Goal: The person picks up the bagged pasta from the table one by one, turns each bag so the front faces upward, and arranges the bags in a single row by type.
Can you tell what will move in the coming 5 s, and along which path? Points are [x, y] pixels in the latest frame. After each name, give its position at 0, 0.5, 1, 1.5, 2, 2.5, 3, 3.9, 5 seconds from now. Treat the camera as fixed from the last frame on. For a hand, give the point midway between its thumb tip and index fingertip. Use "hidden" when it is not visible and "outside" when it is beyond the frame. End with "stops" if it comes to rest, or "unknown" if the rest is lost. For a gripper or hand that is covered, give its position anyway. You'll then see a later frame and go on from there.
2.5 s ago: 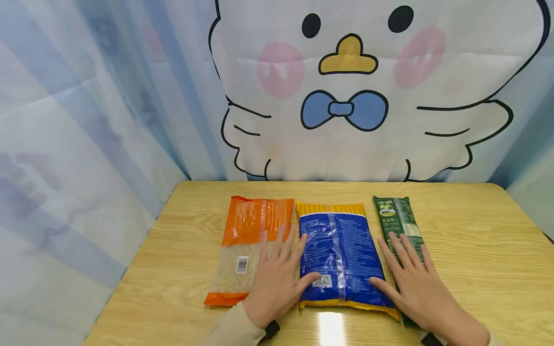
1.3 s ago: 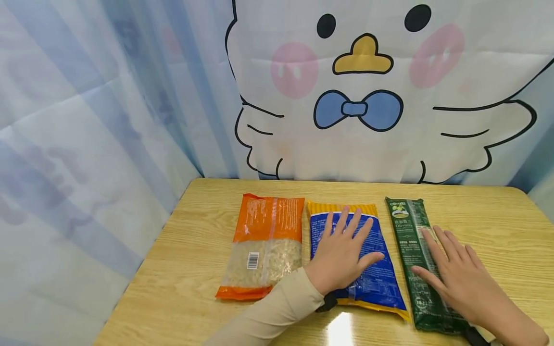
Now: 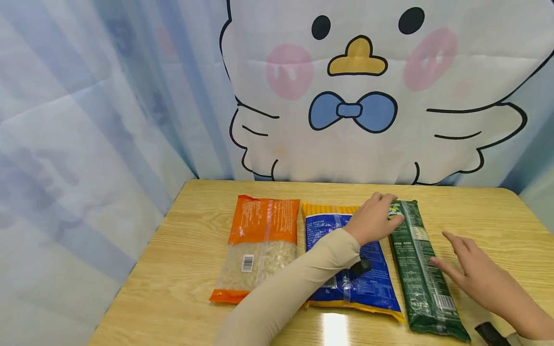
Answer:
green spaghetti bag: [416, 263] [416, 263] [416, 263] [416, 263] [416, 263] [416, 263] [419, 265] [423, 261] [424, 254]
left hand: [401, 206] [406, 205] [407, 208] [403, 209] [397, 209] [398, 229] [398, 226] [399, 212] [405, 198]
right hand: [435, 242] [441, 241] [439, 245] [437, 251] [434, 252] [430, 254] [430, 257] [433, 250] [428, 239]

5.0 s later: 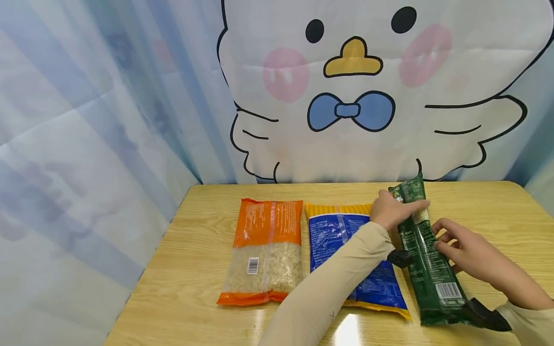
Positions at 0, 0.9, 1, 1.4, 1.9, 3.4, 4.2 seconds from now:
green spaghetti bag: [426, 250] [424, 247] [424, 247] [424, 247] [423, 247] [427, 239] [428, 232]
left hand: [406, 195] [408, 196] [407, 195] [409, 196] [408, 195] [411, 192] [419, 196]
right hand: [431, 235] [427, 236] [427, 236] [424, 237] [432, 231] [434, 226] [433, 221]

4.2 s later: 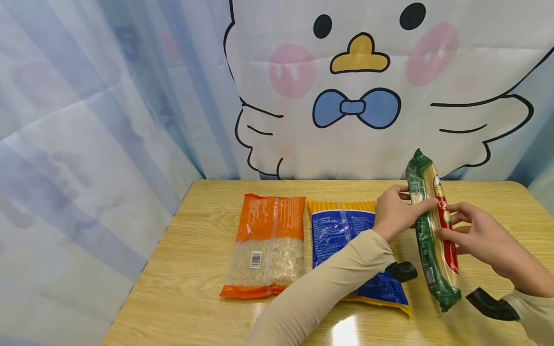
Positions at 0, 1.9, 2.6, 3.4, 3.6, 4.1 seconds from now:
left hand: [424, 194] [417, 187] [415, 184] [408, 189] [407, 190] [404, 191]
right hand: [437, 219] [441, 217] [441, 222] [445, 221] [446, 222] [448, 224]

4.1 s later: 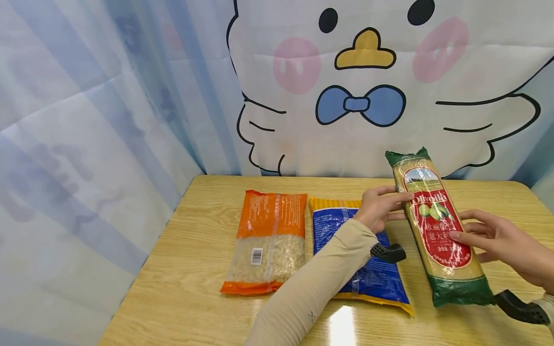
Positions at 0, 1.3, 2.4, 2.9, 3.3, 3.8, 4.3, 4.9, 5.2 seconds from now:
green spaghetti bag: [436, 225] [442, 244] [443, 252] [445, 254] [446, 255] [441, 255] stops
left hand: [407, 190] [412, 208] [417, 220] [423, 221] [425, 222] [414, 206] [391, 201] [373, 200] [364, 201]
right hand: [451, 224] [456, 238] unknown

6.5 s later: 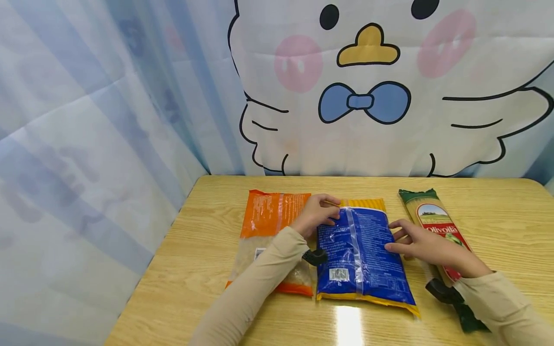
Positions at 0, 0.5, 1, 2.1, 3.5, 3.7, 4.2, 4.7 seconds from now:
blue and yellow orecchiette bag: [360, 250] [360, 250] [360, 250] [359, 251] [360, 243] [363, 240] [366, 237] [371, 237]
left hand: [342, 207] [328, 205] [325, 203] [324, 209] [321, 202] [322, 202] [324, 199] [333, 199]
right hand: [386, 236] [385, 235] [384, 236] [388, 239] [387, 219] [386, 212] [387, 207] [386, 207]

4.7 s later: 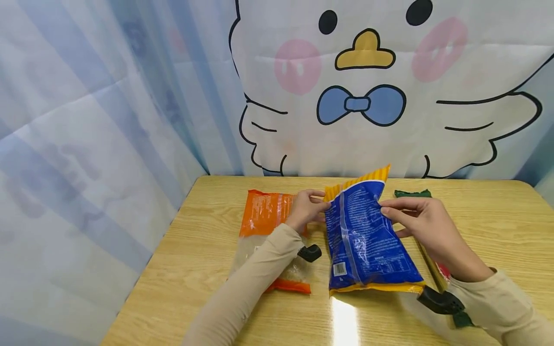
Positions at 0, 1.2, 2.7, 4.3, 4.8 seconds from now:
blue and yellow orecchiette bag: [368, 235] [381, 252] [378, 217] [367, 215] [371, 221]
left hand: [331, 199] [369, 192] [379, 163] [340, 162] [329, 175]
right hand: [382, 206] [372, 210] [400, 207] unknown

